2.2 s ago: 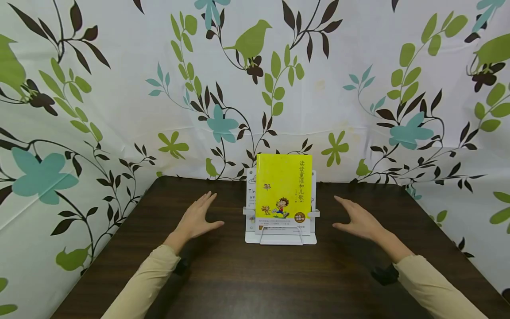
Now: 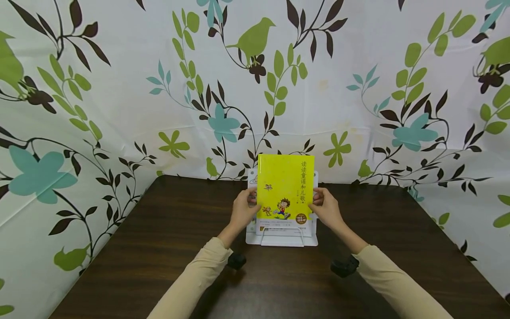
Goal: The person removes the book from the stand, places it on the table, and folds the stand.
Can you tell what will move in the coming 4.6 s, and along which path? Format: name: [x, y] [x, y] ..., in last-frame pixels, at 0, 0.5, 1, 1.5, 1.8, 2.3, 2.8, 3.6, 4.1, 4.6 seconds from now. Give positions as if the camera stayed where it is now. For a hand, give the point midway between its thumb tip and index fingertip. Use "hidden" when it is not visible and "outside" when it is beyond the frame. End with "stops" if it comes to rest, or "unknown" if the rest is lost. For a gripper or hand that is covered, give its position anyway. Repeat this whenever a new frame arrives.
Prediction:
yellow children's book: [285, 194] [286, 194] [287, 194] [286, 194] [286, 194] [288, 186] [287, 176] [299, 179] [314, 194] [322, 210]
left hand: [256, 198] [255, 199] [256, 200] [256, 200] [256, 198] [257, 188] [255, 180] [266, 185] [282, 194] [292, 207]
right hand: [312, 199] [311, 200] [313, 201] [312, 200] [313, 198] [315, 190] [316, 180] [330, 183] [346, 201] [356, 215]

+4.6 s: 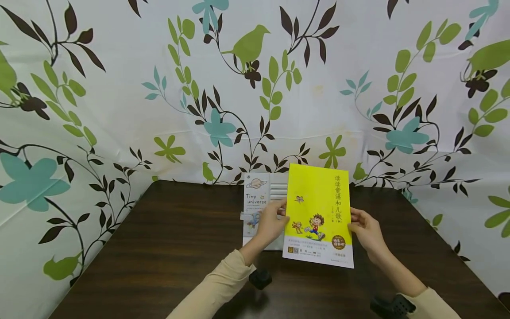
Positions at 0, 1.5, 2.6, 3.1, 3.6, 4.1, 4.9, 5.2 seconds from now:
yellow children's book: [318, 213] [352, 234] [354, 241] [354, 242] [353, 243] [354, 246] stops
left hand: [288, 210] [326, 239] [327, 246] [328, 246] [328, 251] stops
right hand: [351, 218] [384, 240] [385, 245] [385, 244] [384, 247] [385, 249] [386, 252] [386, 248]

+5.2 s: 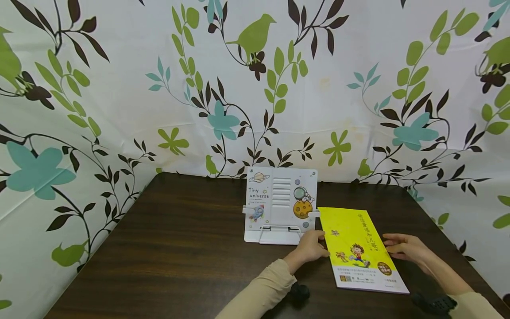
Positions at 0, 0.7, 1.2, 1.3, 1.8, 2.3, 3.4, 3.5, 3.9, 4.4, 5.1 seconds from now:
left hand: [328, 248] [259, 217] [240, 202] [242, 203] [245, 200] [244, 201] [246, 222] [246, 223] [243, 210] [244, 190] [244, 191]
right hand: [389, 245] [354, 225] [327, 221] [326, 219] [318, 206] [316, 204] [308, 197] [308, 197] [312, 196] [300, 235] [289, 238]

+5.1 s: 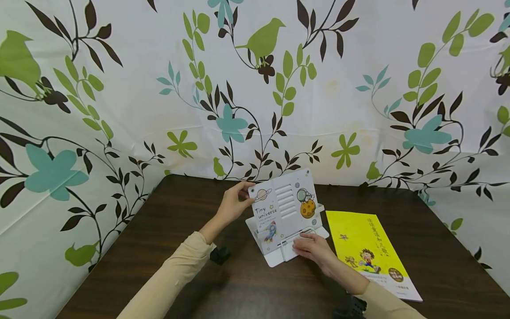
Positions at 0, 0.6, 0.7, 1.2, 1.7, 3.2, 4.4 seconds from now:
left hand: [252, 193] [252, 194] [252, 194] [252, 196] [256, 204] [277, 218] [281, 220]
right hand: [297, 241] [290, 239] [291, 239] [292, 239] [296, 239] [305, 230] [308, 224]

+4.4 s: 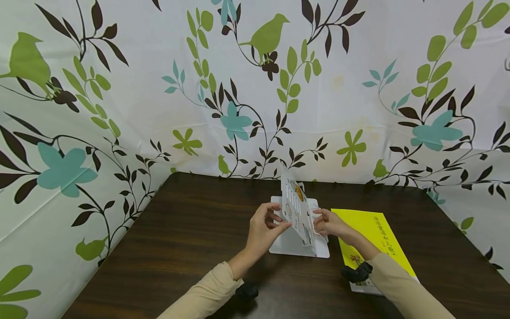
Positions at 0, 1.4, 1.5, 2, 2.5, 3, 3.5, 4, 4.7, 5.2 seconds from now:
left hand: [284, 218] [275, 231] stops
right hand: [313, 222] [297, 227] [297, 228] [296, 228] [297, 228] [298, 229] [302, 228] stops

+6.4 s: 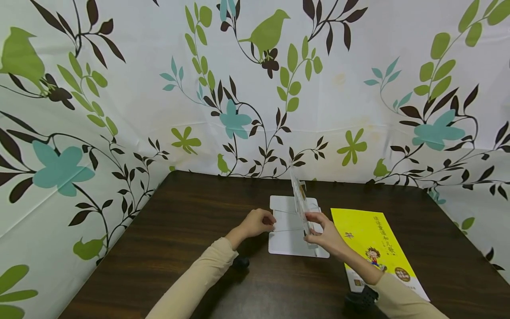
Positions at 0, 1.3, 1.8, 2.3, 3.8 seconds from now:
white folding book stand: [299, 215] [294, 214] [290, 214] [286, 218] [285, 222]
left hand: [273, 228] [282, 210] [273, 214] [258, 225] [248, 242]
right hand: [303, 228] [296, 230] [296, 230] [300, 232] [298, 245]

